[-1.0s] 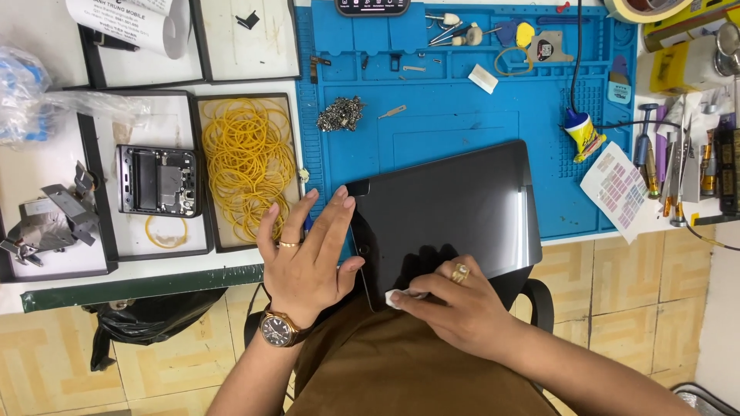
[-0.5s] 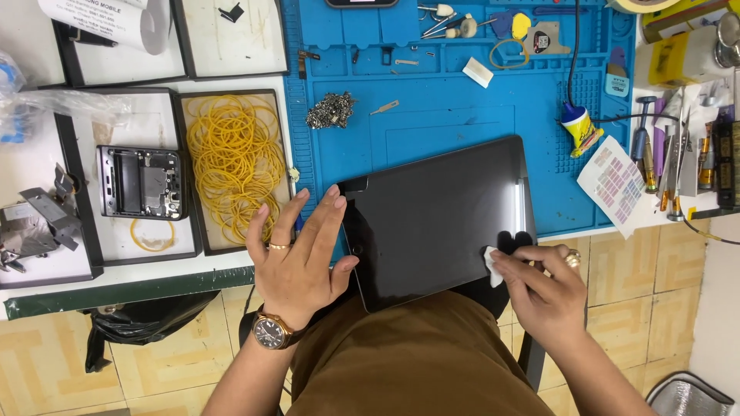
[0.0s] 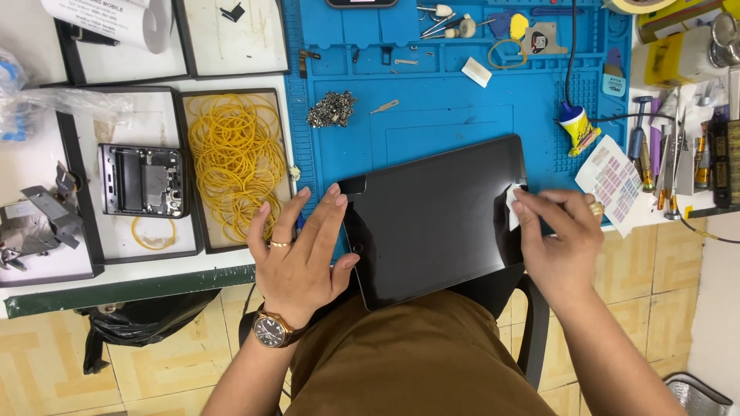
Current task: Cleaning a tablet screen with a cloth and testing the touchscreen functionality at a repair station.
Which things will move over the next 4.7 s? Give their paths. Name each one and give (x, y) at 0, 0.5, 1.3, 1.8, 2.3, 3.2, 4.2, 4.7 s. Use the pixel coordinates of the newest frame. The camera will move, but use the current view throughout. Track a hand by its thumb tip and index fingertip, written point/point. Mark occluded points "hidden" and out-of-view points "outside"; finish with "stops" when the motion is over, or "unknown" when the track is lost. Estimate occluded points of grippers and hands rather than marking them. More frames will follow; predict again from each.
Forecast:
small white cleaning cloth: (512, 206) (514, 155) (405, 177) (383, 188) (369, 193) (346, 213) (356, 220) (362, 217)
left hand: (356, 256)/(342, 199) (355, 255)/(341, 199) (356, 261)/(341, 202) (355, 260)/(343, 203) (355, 265)/(338, 204) (362, 279)/(334, 214) (363, 280)/(338, 212) (366, 282)/(341, 210)
right hand: (519, 202)/(519, 193) (518, 147)/(521, 139) (406, 169)/(403, 171) (386, 178)/(378, 179) (377, 182)/(363, 184) (358, 209)/(338, 212) (368, 209)/(345, 209) (372, 208)/(354, 212)

